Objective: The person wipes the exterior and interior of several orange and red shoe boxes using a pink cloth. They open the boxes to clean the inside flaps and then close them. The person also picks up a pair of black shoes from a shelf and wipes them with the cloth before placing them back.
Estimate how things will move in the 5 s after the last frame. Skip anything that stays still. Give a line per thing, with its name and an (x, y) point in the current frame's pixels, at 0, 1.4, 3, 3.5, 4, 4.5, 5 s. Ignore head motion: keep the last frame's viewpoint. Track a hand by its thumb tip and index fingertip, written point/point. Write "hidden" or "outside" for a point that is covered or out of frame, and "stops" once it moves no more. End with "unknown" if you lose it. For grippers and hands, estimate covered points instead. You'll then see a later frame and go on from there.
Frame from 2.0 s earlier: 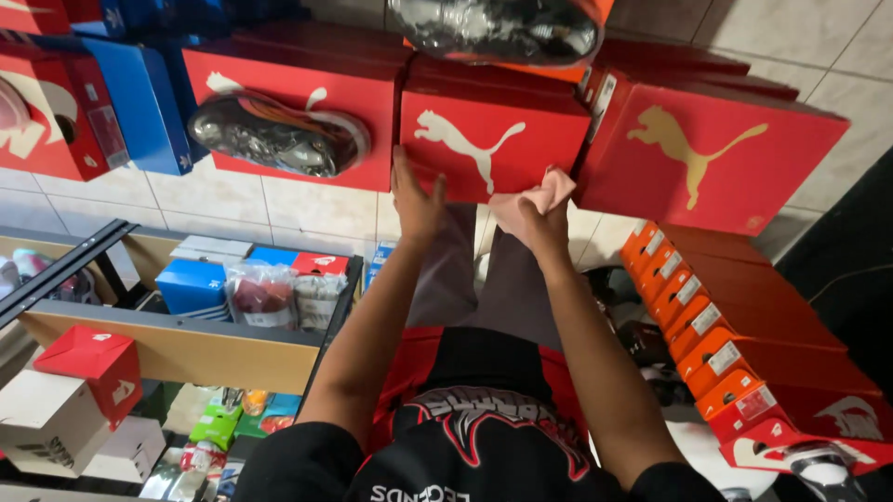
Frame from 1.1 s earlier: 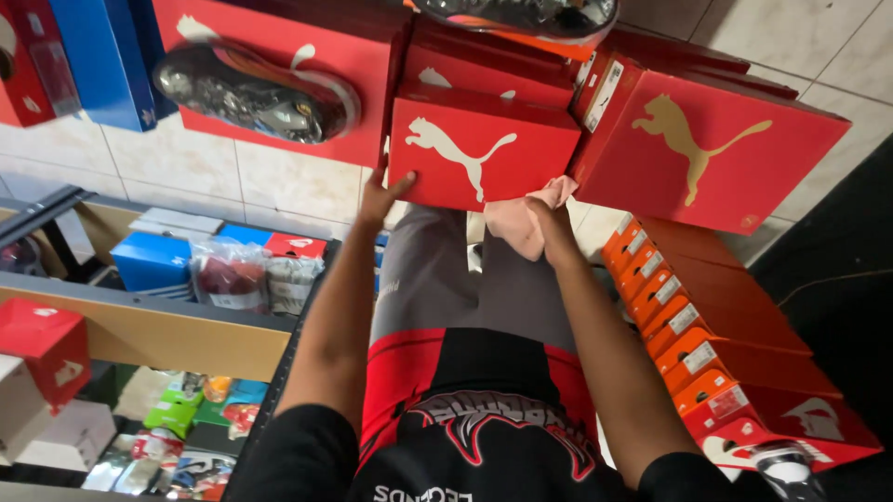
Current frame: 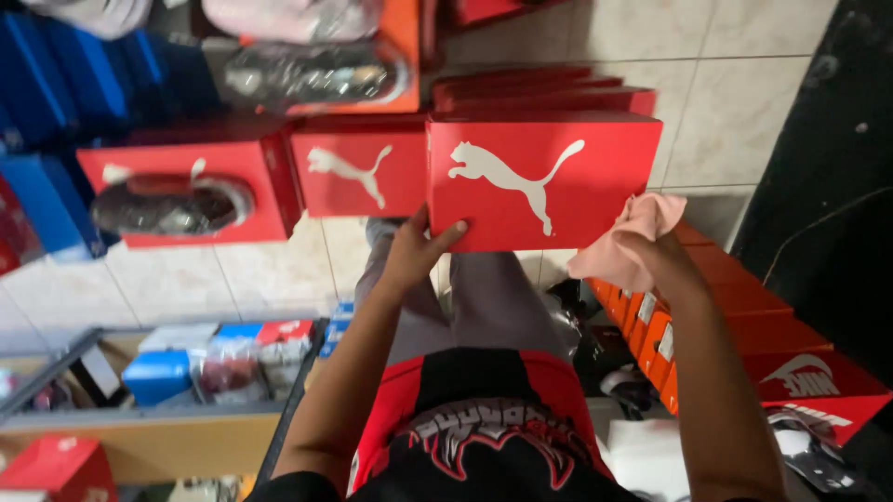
pink cloth: (624, 244) (589, 122) (543, 104) (519, 169) (541, 193) (599, 169) (639, 185)
red Puma shoe box with white logo: (541, 181) (546, 163) (562, 160) (569, 163) (573, 163) (564, 169) (554, 159)
left hand: (468, 224)/(444, 207) (453, 158)/(442, 134) (477, 153)/(445, 124) (427, 167)/(438, 131) (366, 161)/(401, 127) (429, 158)/(425, 121) (466, 159)/(424, 125)
right hand: (615, 239)/(634, 221) (556, 106)/(552, 83) (518, 125)/(503, 89) (486, 206)/(485, 161) (514, 210)/(530, 170) (534, 189)/(555, 170) (631, 168)/(684, 137)

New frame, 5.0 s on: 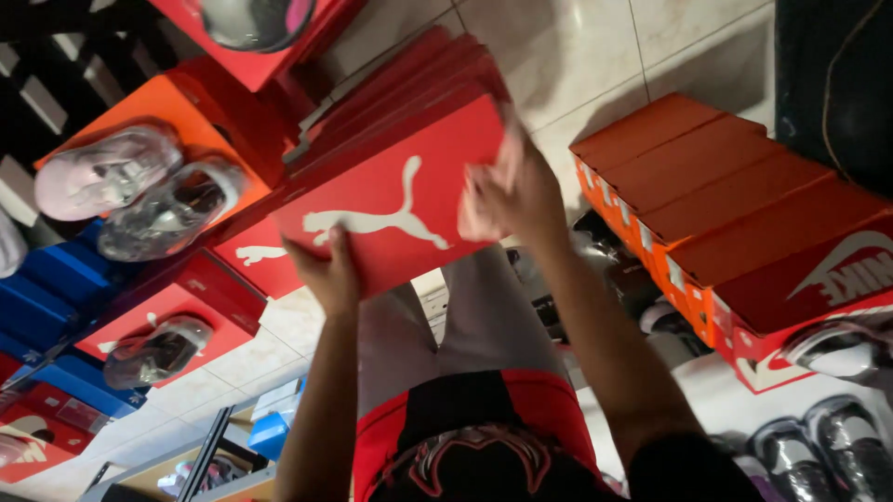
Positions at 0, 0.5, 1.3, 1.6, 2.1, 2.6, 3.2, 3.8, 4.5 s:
pink cloth: (486, 195) (505, 202) (496, 224) (445, 232) (418, 242) (360, 291) (410, 298) (328, 262) (304, 238)
red Puma shoe box with white logo: (398, 202) (394, 199) (419, 198) (427, 196) (424, 196) (423, 195) (385, 240) (396, 218) (407, 226)
left hand: (334, 230)/(277, 222) (339, 232)/(285, 223) (383, 170)/(348, 142) (387, 164)/(359, 160) (385, 164)/(356, 166) (390, 160)/(357, 163) (418, 354)/(381, 271) (302, 254)/(297, 223) (283, 239)/(279, 210)
right hand: (466, 184)/(513, 116) (488, 186)/(506, 117) (487, 220)/(501, 212) (462, 227)/(478, 220) (458, 235)/(445, 241) (342, 286)/(346, 286) (452, 271)/(417, 300) (418, 207)/(402, 152) (416, 210)/(398, 156)

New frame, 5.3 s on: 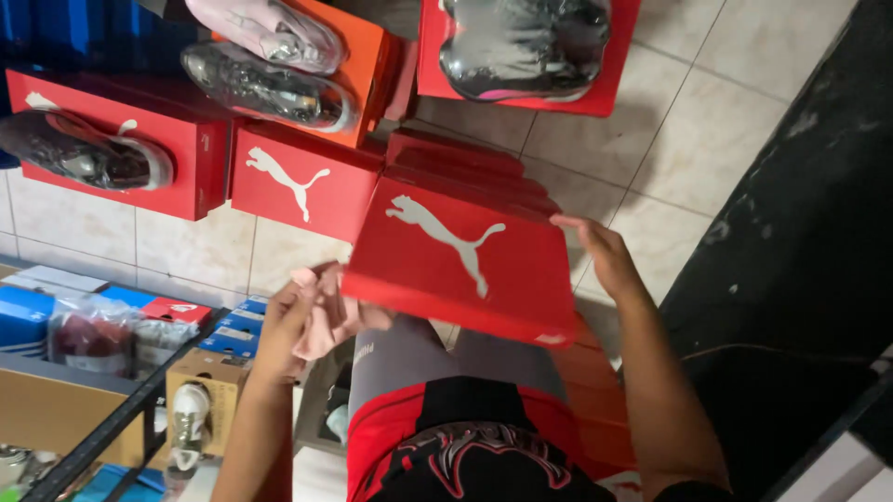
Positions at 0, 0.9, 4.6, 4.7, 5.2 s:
pink cloth: (329, 310) (496, 133) (570, 152) (549, 148) (520, 134)
red Puma shoe box with white logo: (460, 251) (483, 194) (487, 190) (486, 189) (494, 185)
left hand: (313, 274)/(330, 266) (531, 165)/(530, 115) (577, 203)/(599, 167) (561, 194)/(576, 152) (545, 182)/(555, 135)
right hand: (583, 221)/(557, 211) (603, 168)/(582, 146) (629, 158)/(610, 130) (623, 156)/(605, 128) (617, 165)/(600, 134)

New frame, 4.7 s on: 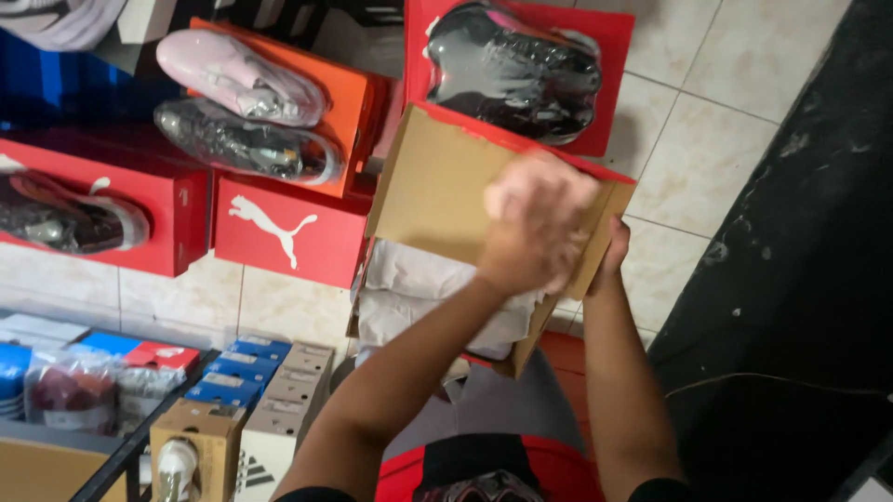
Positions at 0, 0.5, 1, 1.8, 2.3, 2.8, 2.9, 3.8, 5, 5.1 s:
pink cloth: (541, 202) (511, 192) (565, 216) (316, 349) (394, 386) (586, 397) (564, 379) (497, 344) (597, 374) (599, 392)
red Puma shoe box with white logo: (477, 244) (485, 240) (480, 242) (449, 319) (502, 327) (667, 368) (641, 356) (554, 327) (571, 325) (571, 325)
left hand: (556, 249)/(570, 207) (539, 239)/(548, 194) (571, 271)/(590, 247) (342, 324)/(338, 284) (424, 348)/(426, 323) (603, 371)/(592, 341) (579, 350)/(576, 337) (506, 330)/(496, 333) (616, 346)/(616, 344) (609, 367)/(618, 359)
right hand: (620, 212)/(599, 180) (614, 219)/(595, 184) (640, 232)/(603, 205) (500, 338)/(530, 306) (562, 346)/(577, 325) (695, 389)/(708, 376) (670, 373)/(685, 358) (586, 339)/(602, 330) (613, 382)/(613, 373) (611, 388)/(612, 374)

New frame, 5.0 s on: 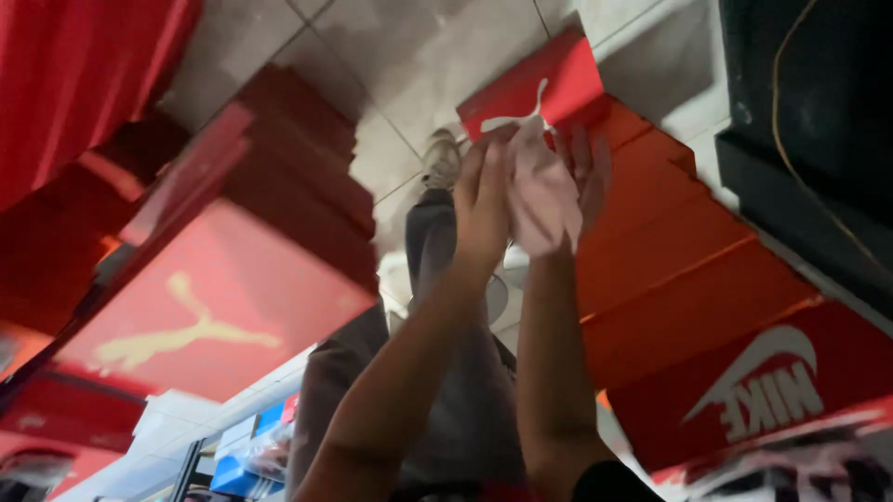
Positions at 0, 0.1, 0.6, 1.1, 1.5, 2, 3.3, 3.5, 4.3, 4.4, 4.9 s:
pink cloth: (540, 188) (506, 255) (128, 494) (163, 347) (207, 317) (221, 334) (230, 399) outside (96, 425) (55, 390) (93, 353)
red Puma shoe box with white logo: (102, 366) (102, 366) (102, 366) (128, 348) (176, 321) (173, 345) (148, 375) (186, 343) (152, 388) (143, 379) (143, 374)
left hand: (498, 146)/(514, 128) (436, 245)/(458, 204) outside (141, 375)/(111, 382) (186, 347)/(152, 364) (157, 396)/(152, 377) (141, 439)/(136, 404) (142, 436)/(141, 398) (130, 440)/(98, 410) (131, 433)/(101, 405) (118, 442)/(105, 407)
right hand: (595, 161)/(592, 143) (550, 209)/(552, 176) outside/(177, 399) (158, 360)/(161, 331) (190, 320)/(198, 289) (202, 332)/(210, 312) (185, 400)/(196, 347) outside (155, 437)/(65, 430) (110, 412)/(30, 387) (142, 369)/(30, 349)

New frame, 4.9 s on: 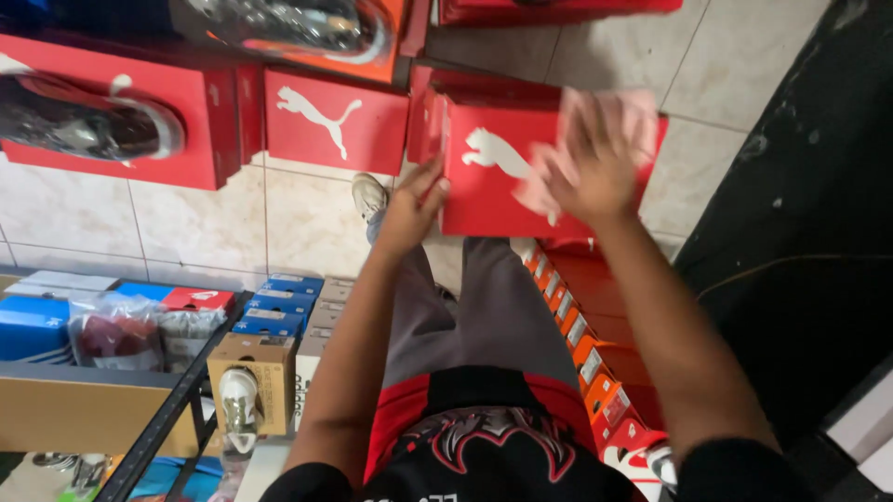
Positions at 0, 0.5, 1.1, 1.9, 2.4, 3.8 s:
pink cloth: (593, 146) (628, 162) (578, 159) (533, 143) (495, 133) (586, 141)
left hand: (448, 185)/(444, 161) (448, 186)/(444, 159) (458, 164)/(445, 145) (464, 149)/(438, 134) (458, 155)/(436, 137) (467, 142)/(439, 124)
right hand: (541, 167)/(562, 116) (575, 183)/(604, 130) (532, 183)/(555, 132) (507, 142)/(496, 100) (480, 140)/(461, 94) (566, 152)/(553, 106)

